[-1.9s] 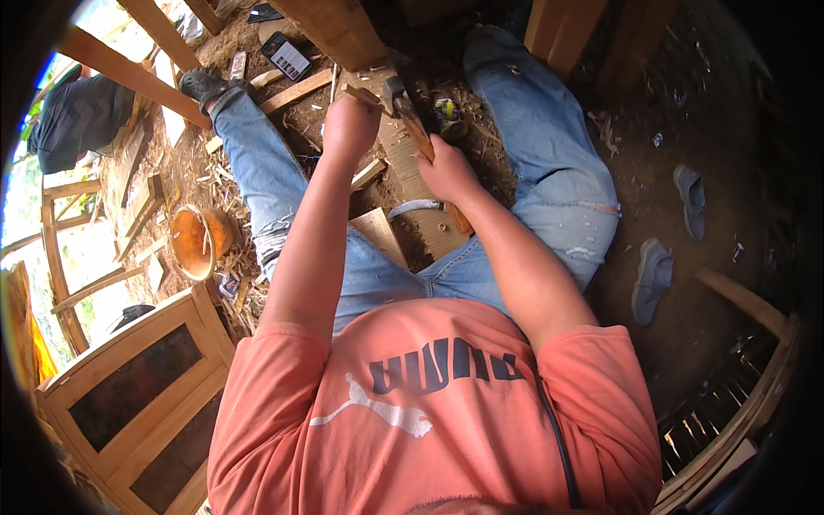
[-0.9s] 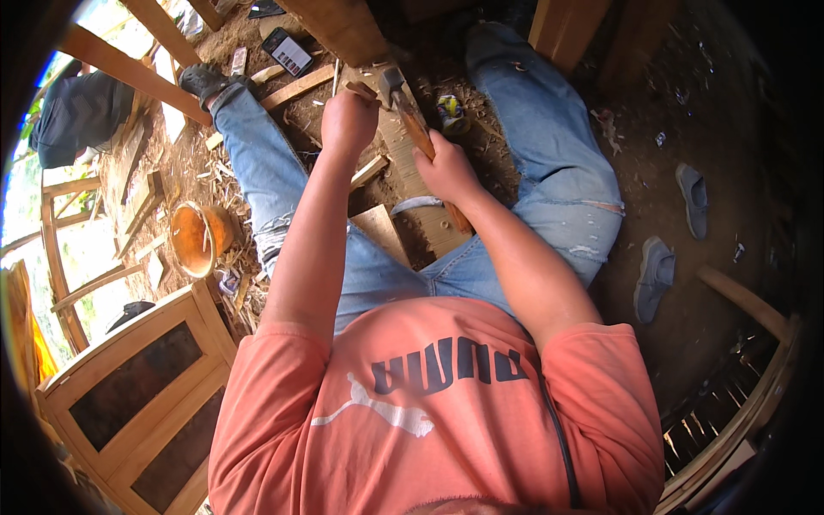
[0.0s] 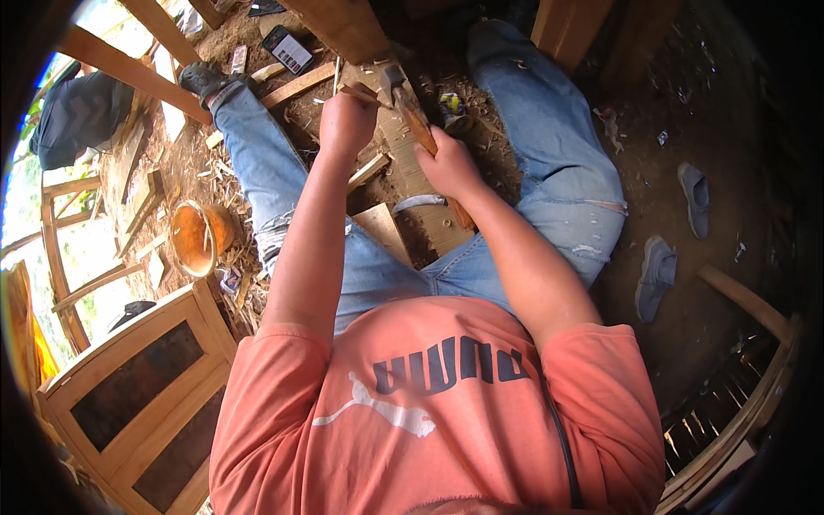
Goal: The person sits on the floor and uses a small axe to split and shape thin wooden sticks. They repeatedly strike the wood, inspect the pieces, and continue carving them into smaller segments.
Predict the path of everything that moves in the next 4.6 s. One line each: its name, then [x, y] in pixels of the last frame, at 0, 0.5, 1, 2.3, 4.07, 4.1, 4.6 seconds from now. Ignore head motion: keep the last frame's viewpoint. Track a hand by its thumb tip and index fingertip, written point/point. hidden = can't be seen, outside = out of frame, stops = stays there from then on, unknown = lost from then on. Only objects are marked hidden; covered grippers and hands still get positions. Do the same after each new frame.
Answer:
small axe with wooden handle: [422, 134] [421, 129] [421, 134] [417, 137] [424, 152] stops
longer thin wooden stick: [364, 97] [365, 97] [364, 96] [316, 153] [360, 137] stops
left hand: [375, 103]/[370, 100] [378, 103]/[369, 101] [377, 102]/[369, 100] [315, 153]/[312, 146] [336, 143]/[332, 133] [335, 143]/[331, 133] [353, 142]/[345, 130]
right hand: [416, 146]/[423, 135] [416, 146]/[422, 137] [414, 146]/[420, 139] [428, 160]/[433, 129] [437, 136]/[439, 123] [437, 136]/[438, 123] [448, 125]/[447, 117]

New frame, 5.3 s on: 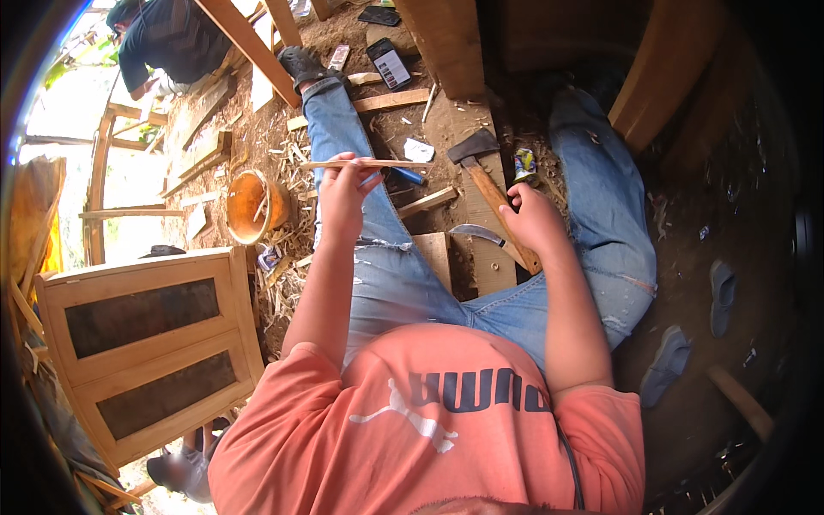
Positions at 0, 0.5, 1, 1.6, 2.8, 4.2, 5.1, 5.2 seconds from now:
longer thin wooden stick: [364, 164] [416, 172] [426, 131] [431, 201] [464, 207] [471, 189] [482, 199] [481, 200]
shorter thin wooden stick: [429, 103] [429, 103] [443, 98] [460, 137] [466, 200] [478, 201] [488, 211] [487, 212]
left hand: [355, 162]/[354, 154] [407, 152]/[411, 156] [439, 119]/[430, 127] [450, 178]/[447, 187] [462, 180]/[485, 181] [458, 176]/[470, 164] [474, 191]/[486, 191] [477, 198]/[488, 197]
right hand: [503, 208]/[513, 193] [505, 217]/[516, 196] [543, 247]/[549, 222] [504, 198]/[504, 188] [463, 221]/[463, 228] [481, 224]/[495, 227] [478, 214]/[479, 223] [478, 214]/[478, 223]

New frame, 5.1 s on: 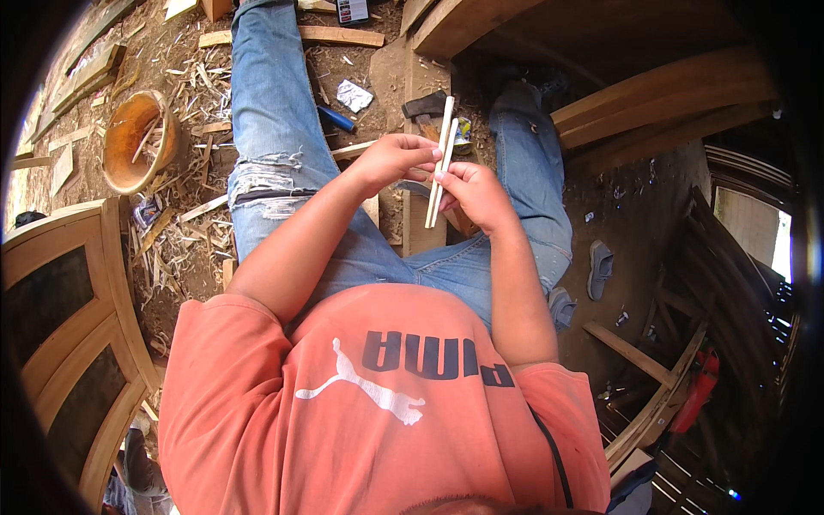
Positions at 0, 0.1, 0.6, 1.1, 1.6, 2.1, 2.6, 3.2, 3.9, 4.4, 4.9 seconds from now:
longer thin wooden stick: [439, 160] [438, 161] [436, 161] [435, 163] [433, 166] [431, 170] [432, 170] [413, 144] [410, 141] [409, 139] [402, 141]
shorter thin wooden stick: [444, 173] [443, 174] [443, 175] [441, 178] [438, 179] [437, 182] [440, 183] [443, 187] [425, 215] [432, 214] [441, 216]
left hand: [437, 151]/[440, 152] [438, 158]/[441, 158] [439, 161]/[437, 160] [440, 162]/[435, 161] [439, 161]/[433, 164] [439, 165]/[430, 168] [435, 161]/[430, 165] [418, 131]/[407, 136] [412, 127]/[404, 133] [411, 126]/[401, 132] [402, 127]/[393, 130]
right hand: [435, 174]/[430, 183] [435, 174]/[430, 182] [433, 176]/[428, 185] [435, 175]/[424, 184] [435, 173]/[423, 183] [435, 174]/[423, 185] [437, 172]/[424, 183] [433, 187]/[430, 196] [433, 226]/[438, 223] [440, 221]/[442, 222] [446, 194]/[460, 171]

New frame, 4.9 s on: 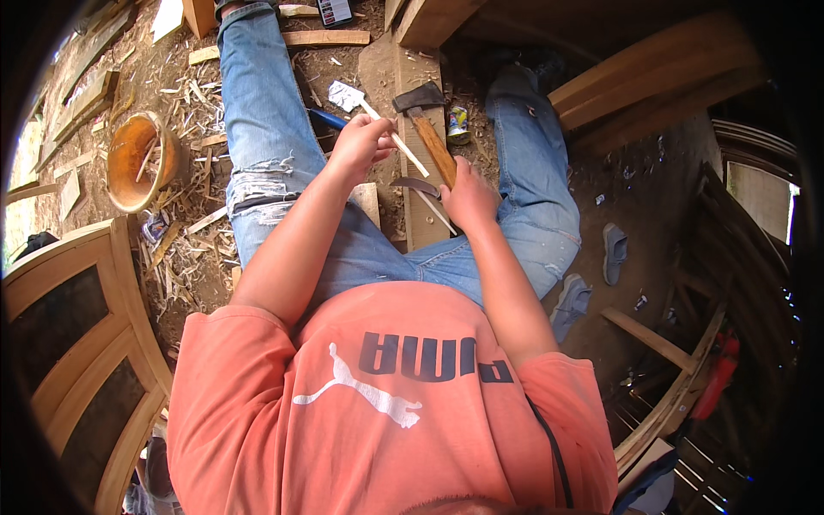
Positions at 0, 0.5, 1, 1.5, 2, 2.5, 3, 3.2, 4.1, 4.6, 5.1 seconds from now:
small axe with wooden handle: [434, 144] [452, 145] [463, 139] [470, 132] [447, 132] [442, 137] stops
longer thin wooden stick: [394, 136] [379, 129] [371, 119] [380, 100] [381, 95] [383, 83] stops
left hand: [393, 122]/[385, 125] [382, 117]/[372, 122] [372, 118]/[368, 116] [381, 105]/[376, 99] [384, 95]/[379, 92] [385, 86]/[377, 83] [373, 91]/[375, 92] [384, 88]/[376, 85] stops
right hand: [446, 185]/[459, 160] [443, 171]/[447, 164] [444, 166]/[441, 171] [439, 154]/[442, 153] [426, 159]/[429, 153] [421, 163]/[427, 162] stops

